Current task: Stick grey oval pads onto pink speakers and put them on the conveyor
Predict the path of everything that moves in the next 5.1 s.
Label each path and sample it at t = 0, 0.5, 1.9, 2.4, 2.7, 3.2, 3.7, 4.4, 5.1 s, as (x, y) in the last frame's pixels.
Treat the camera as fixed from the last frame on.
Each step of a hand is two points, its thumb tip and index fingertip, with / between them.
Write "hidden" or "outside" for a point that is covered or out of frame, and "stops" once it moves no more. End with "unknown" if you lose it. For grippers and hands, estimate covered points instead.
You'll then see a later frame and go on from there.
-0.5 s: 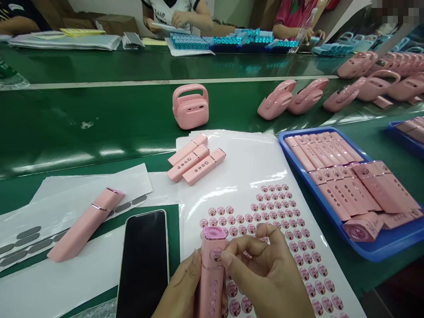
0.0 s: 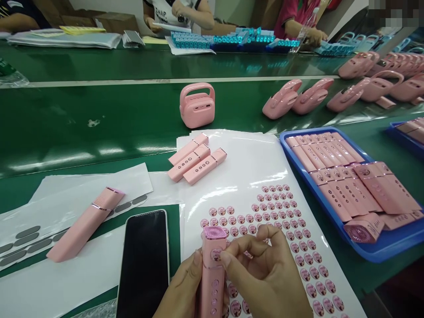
pink toy microphone: (213, 275) (213, 275) (175, 235) stops
pink toy microphone: (205, 165) (205, 165) (210, 163) (214, 198) (216, 223) (220, 271) stops
round pink cartoon sticker: (217, 254) (215, 254) hidden (170, 207) stops
round pink cartoon sticker: hidden hidden (232, 211) (247, 244) (237, 246) (229, 255) (230, 256) (229, 257) (225, 248)
left hand: (204, 252)/(216, 249) (207, 248)/(220, 251) (212, 170)/(209, 169) unknown
right hand: (222, 243)/(253, 239) (223, 242)/(253, 243) (237, 201)/(253, 199) (256, 237)/(276, 229) (247, 240)/(266, 234) (238, 244)/(268, 242) (238, 244)/(269, 241) (240, 246)/(270, 246) (249, 240)/(258, 237)

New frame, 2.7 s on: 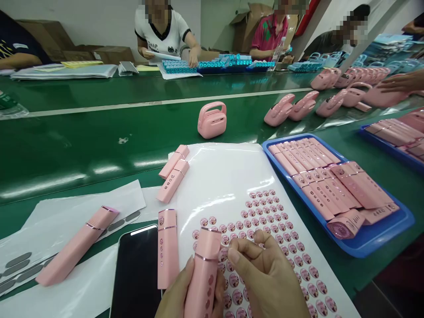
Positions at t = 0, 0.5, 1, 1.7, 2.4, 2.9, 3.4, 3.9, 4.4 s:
pink toy microphone: (205, 232) (212, 281) (212, 281) (213, 283) (211, 282) (211, 283) (205, 281) (143, 271) (145, 279)
pink toy microphone: (174, 180) (174, 180) (174, 180) (174, 180) (174, 180) (174, 180) (174, 180) (174, 180) (163, 188)
round pink cartoon sticker: (223, 252) (215, 260) (215, 261) (215, 263) (215, 257) (215, 254) (209, 247) hidden hidden
right hand: (229, 244)/(251, 238) (220, 248)/(251, 245) (220, 248)/(252, 244) (224, 250)/(253, 249) (234, 245)/(244, 242) (229, 257)/(244, 245) (268, 236)/(284, 238) (218, 221)/(217, 203) (215, 220)/(219, 206)

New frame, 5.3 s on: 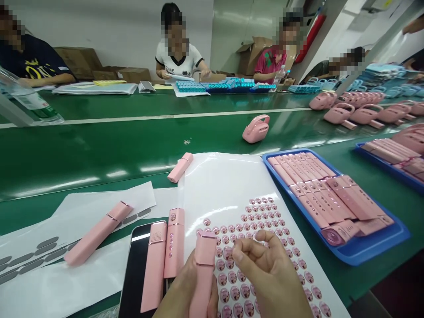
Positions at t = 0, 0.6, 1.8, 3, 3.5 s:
pink toy microphone: (202, 277) (211, 292) (214, 298) stops
round pink cartoon sticker: (229, 252) (226, 262) (217, 276) stops
left hand: (200, 254)/(216, 311) (202, 265)/(231, 293) (204, 269)/(227, 276) (204, 273)/(227, 299) (206, 267)/(229, 278)
right hand: (235, 245)/(255, 239) (231, 258)/(253, 259) (222, 263)/(252, 264) stops

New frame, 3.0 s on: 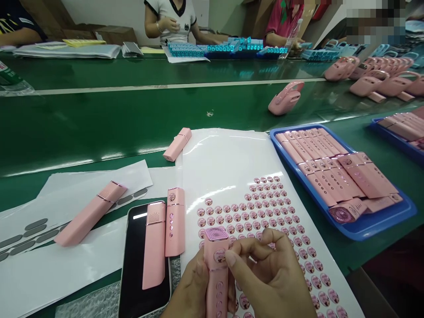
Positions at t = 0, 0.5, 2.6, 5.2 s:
pink toy microphone: (217, 275) (217, 275) (126, 258) (130, 267)
left hand: (207, 254)/(229, 274) (209, 249)/(232, 255) (137, 233)/(117, 212) unknown
right hand: (225, 244)/(257, 244) (227, 245)/(256, 247) (225, 206)/(217, 197) (218, 225)/(244, 217)

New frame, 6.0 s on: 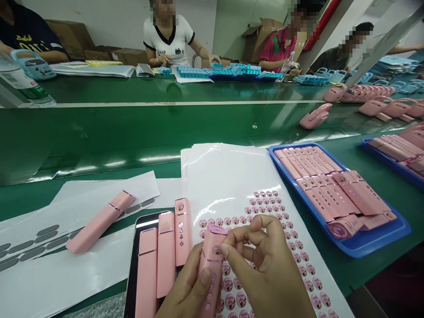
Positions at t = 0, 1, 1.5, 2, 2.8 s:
round pink cartoon sticker: (217, 250) hidden hidden (215, 241) hidden
right hand: (226, 233)/(247, 232) (230, 229)/(233, 226) (221, 240)/(218, 224) (224, 240)/(219, 226) (250, 240)/(245, 251)

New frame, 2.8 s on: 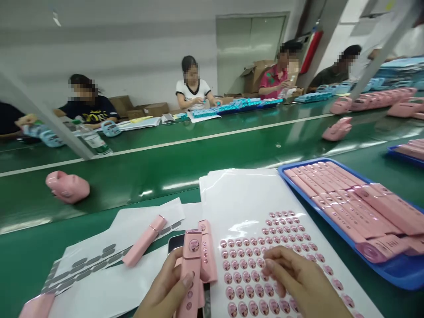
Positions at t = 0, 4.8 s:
pink toy microphone: (207, 251) (200, 242)
right hand: (266, 256)/(264, 269) (176, 286)/(193, 232)

